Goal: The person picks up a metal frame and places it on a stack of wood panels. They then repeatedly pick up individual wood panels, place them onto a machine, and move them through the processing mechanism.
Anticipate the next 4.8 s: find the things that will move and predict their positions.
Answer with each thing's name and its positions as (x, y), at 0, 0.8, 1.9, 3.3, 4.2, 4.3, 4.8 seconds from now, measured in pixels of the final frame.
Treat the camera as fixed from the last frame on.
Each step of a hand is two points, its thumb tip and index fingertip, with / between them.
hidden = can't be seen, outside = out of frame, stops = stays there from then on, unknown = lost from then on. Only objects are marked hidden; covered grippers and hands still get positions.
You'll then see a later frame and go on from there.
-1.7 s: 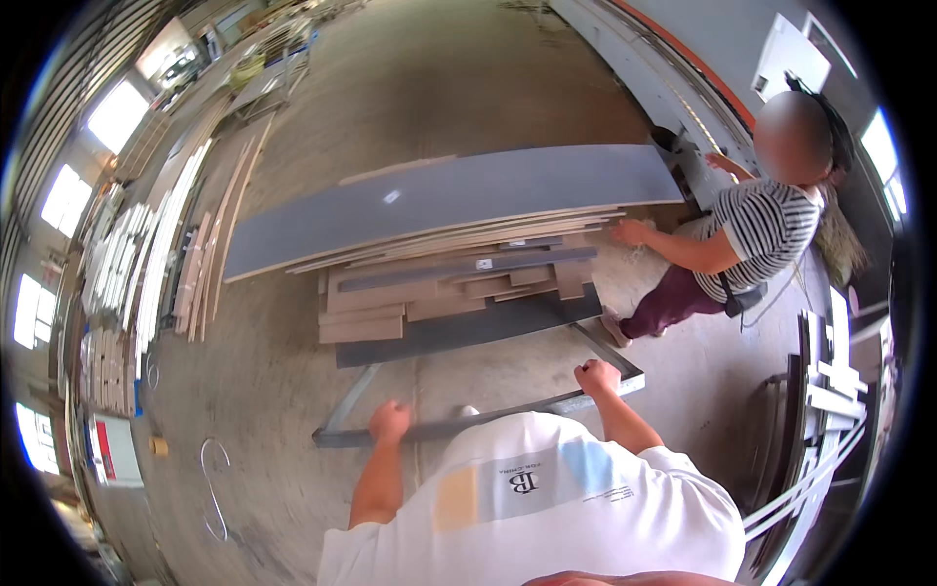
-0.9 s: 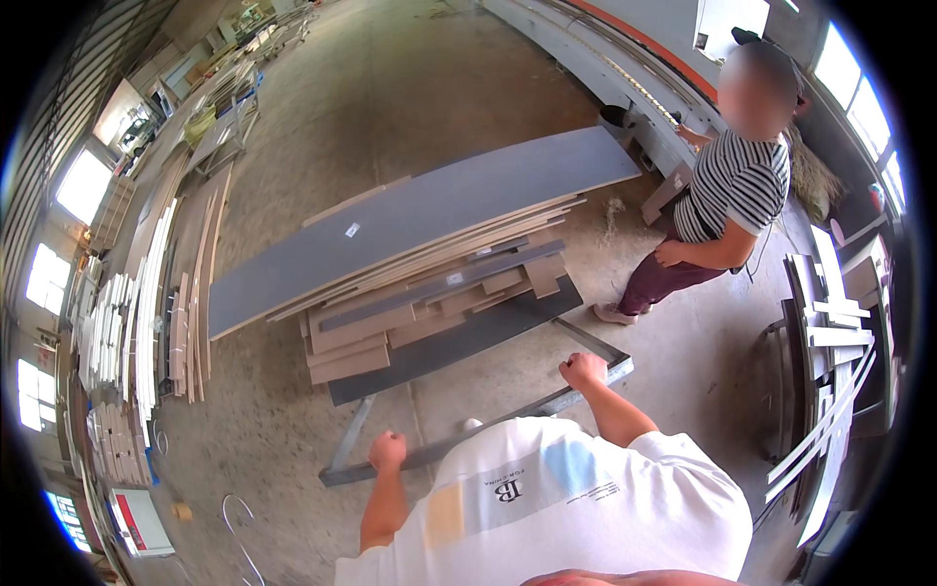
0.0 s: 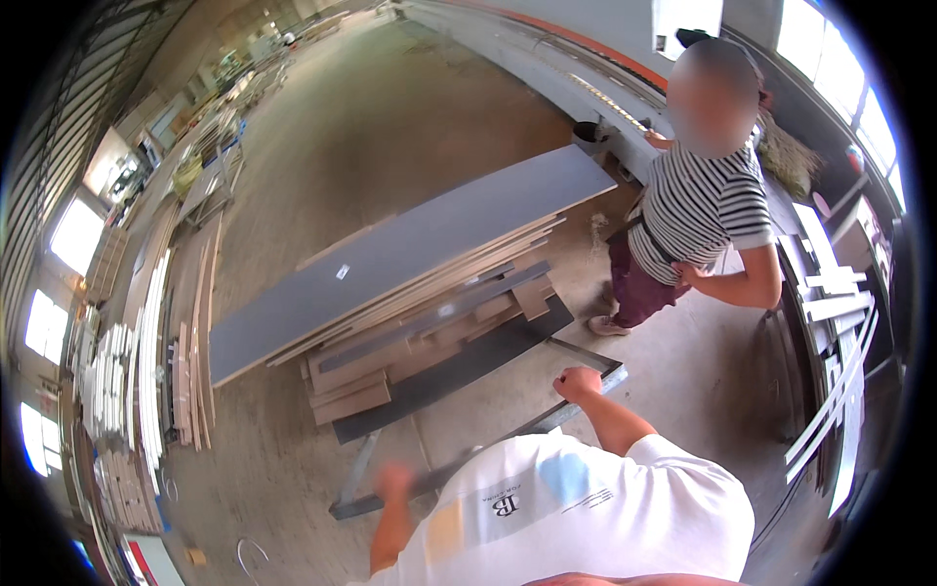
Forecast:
metal cart loaded with wood panels: (435, 331) (434, 329) (437, 328) (406, 338) (414, 315) stops
left hand: (405, 467)/(400, 468) (397, 468)/(393, 471) (399, 466)/(395, 468) (416, 470)/(416, 474) (397, 454)/(395, 454) (408, 446)/(409, 444) (307, 488)/(397, 477)

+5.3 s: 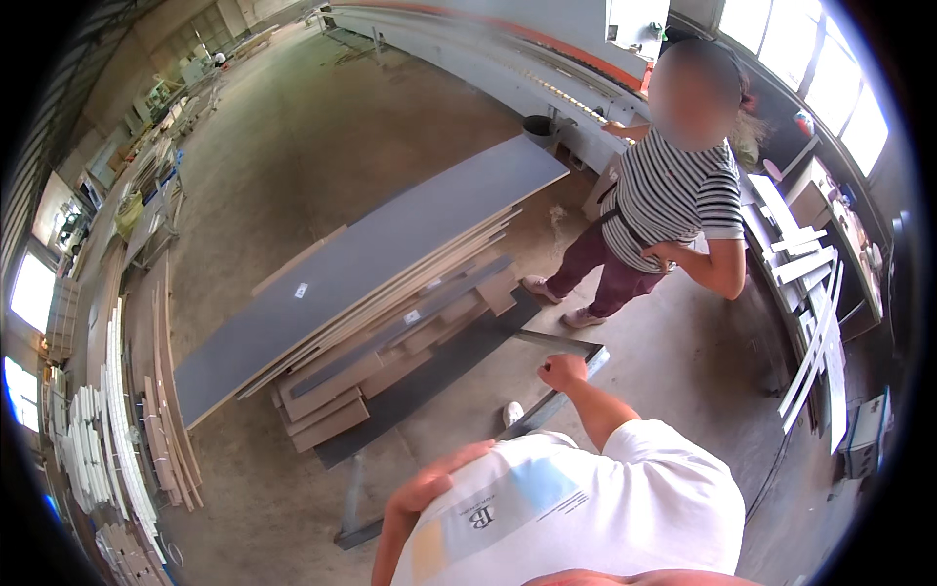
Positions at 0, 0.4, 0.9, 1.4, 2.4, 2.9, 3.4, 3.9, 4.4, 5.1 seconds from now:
metal cart loaded with wood panels: (403, 337) (403, 338) (394, 345) (396, 344) (407, 341) (402, 343) (395, 344) (392, 332) (378, 308) (343, 267)
left hand: (444, 488)/(488, 457) (432, 557)/(490, 502) (516, 542)/(581, 472) outside/(517, 565) outside/(522, 575) (436, 557)/(489, 521) (382, 503)/(380, 509) (376, 498)/(375, 506) (370, 479)/(370, 487) (335, 428)/(336, 438)
right hand: (542, 370)/(549, 370) (541, 369)/(548, 369) (542, 368)/(548, 368) (540, 370)/(546, 370) (540, 372)/(546, 371) (521, 395)/(530, 394) (521, 394)/(530, 395) (521, 396)/(531, 398) (509, 356)/(518, 359) (479, 289)/(489, 291)

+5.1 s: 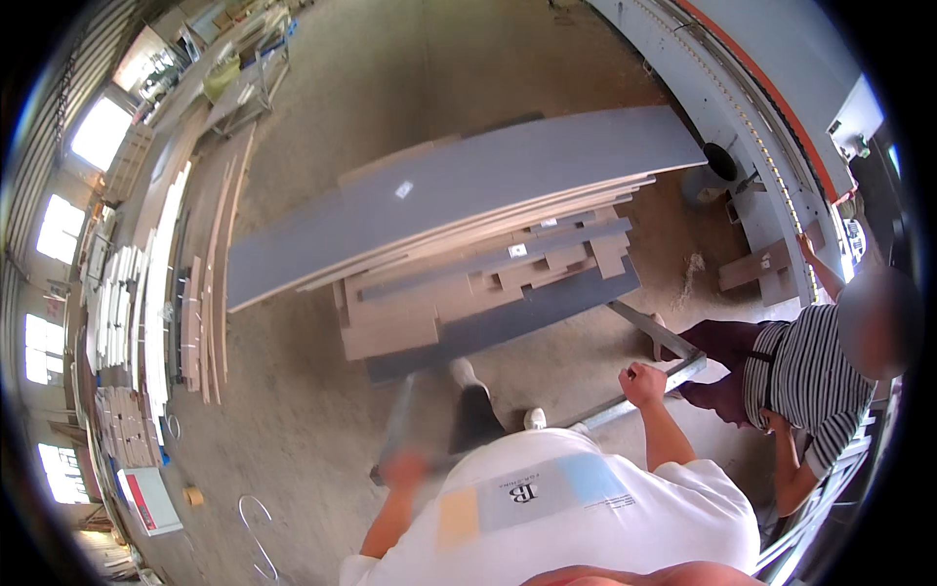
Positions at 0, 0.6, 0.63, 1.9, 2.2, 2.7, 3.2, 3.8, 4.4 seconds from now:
metal cart loaded with wood panels: (486, 272) (448, 193) (445, 187) (415, 76) (405, 58) (420, 41) (409, 35) (405, 24) (387, 21)
left hand: (418, 450)/(414, 457) (385, 359)/(381, 364) (383, 351)/(379, 357) (363, 149)/(359, 156) (375, 126)/(367, 126) (398, 95)/(389, 96) (370, 86)/(363, 87) (365, 69)/(359, 70) (358, 59)/(352, 61)
right hand: (625, 372)/(632, 378) (591, 275)/(597, 282) (587, 268)/(593, 274) (399, 38)/(377, 49) (359, 15)/(329, 35) outside/(369, 5) outside outside (346, 32)/(348, 41)

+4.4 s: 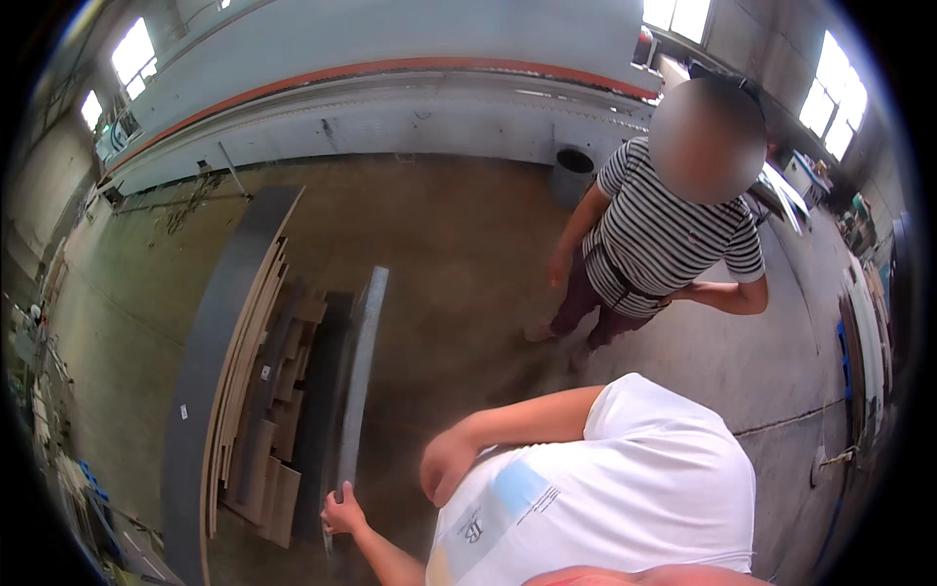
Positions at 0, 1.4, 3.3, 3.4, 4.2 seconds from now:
metal cart loaded with wood panels: (275, 398) (173, 398) (83, 335) (82, 340) (70, 316)
left hand: (347, 486)/(335, 494) (248, 468)/(242, 475) (97, 384)/(96, 382) (95, 382)/(95, 381) (77, 362)/(77, 359)
right hand: (442, 503)/(440, 502) (244, 360)/(250, 355) (120, 291)/(119, 290) (118, 291)/(117, 291) (97, 286)/(96, 286)

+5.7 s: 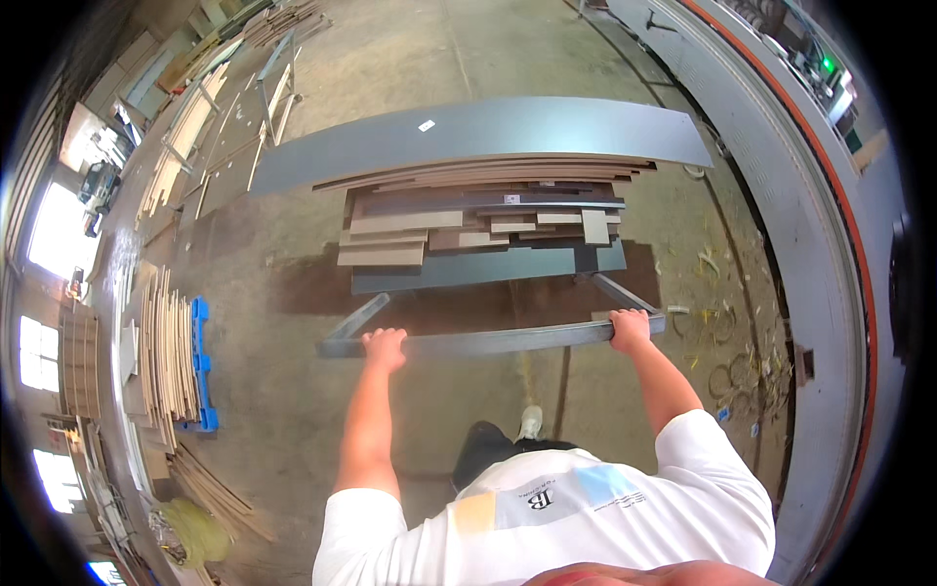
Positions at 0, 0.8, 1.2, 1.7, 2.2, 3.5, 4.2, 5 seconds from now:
metal cart loaded with wood panels: (483, 223) (445, 75) (444, 34) (442, 15) (436, 1) outside outside outside
left hand: (397, 352)/(402, 344) (395, 149)/(399, 146) (388, 102)/(391, 99) (396, 62)/(398, 59) (398, 38)/(400, 37) outside outside outside
right hand: (618, 335)/(613, 325) (559, 125)/(555, 122) (530, 79)/(528, 76) (519, 42)/(517, 41) (503, 23)/(502, 23) outside outside outside

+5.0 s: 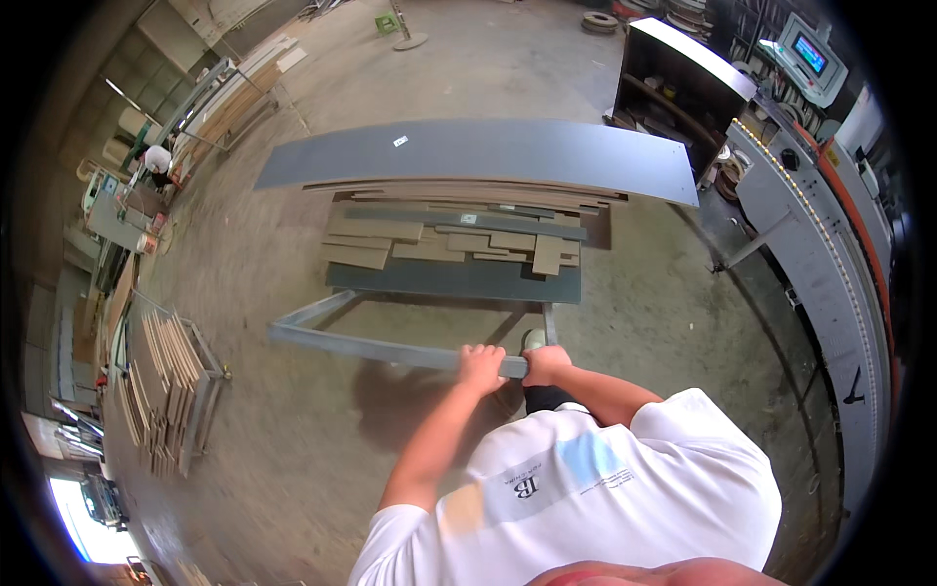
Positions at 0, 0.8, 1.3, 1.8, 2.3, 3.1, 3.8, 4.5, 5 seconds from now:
metal cart loaded with wood panels: (451, 242) (434, 156) (446, 124) (455, 102) (470, 95) (465, 103) (485, 84) stops
left hand: (501, 377)/(498, 359) (421, 242)/(417, 227) (435, 181)/(425, 179) (433, 140)/(427, 140) (449, 122)/(444, 124) (434, 135)/(428, 132) (603, 126)/(603, 129) (728, 85)/(732, 83) (775, 66)/(778, 62)
right hand: (530, 382)/(534, 369) (560, 274)/(569, 277) (544, 285)/(544, 291) (535, 193)/(537, 197) (529, 235)/(529, 240) (577, 235)/(573, 238) (664, 180)/(661, 184) (714, 147)/(718, 150) (717, 147)/(719, 149)

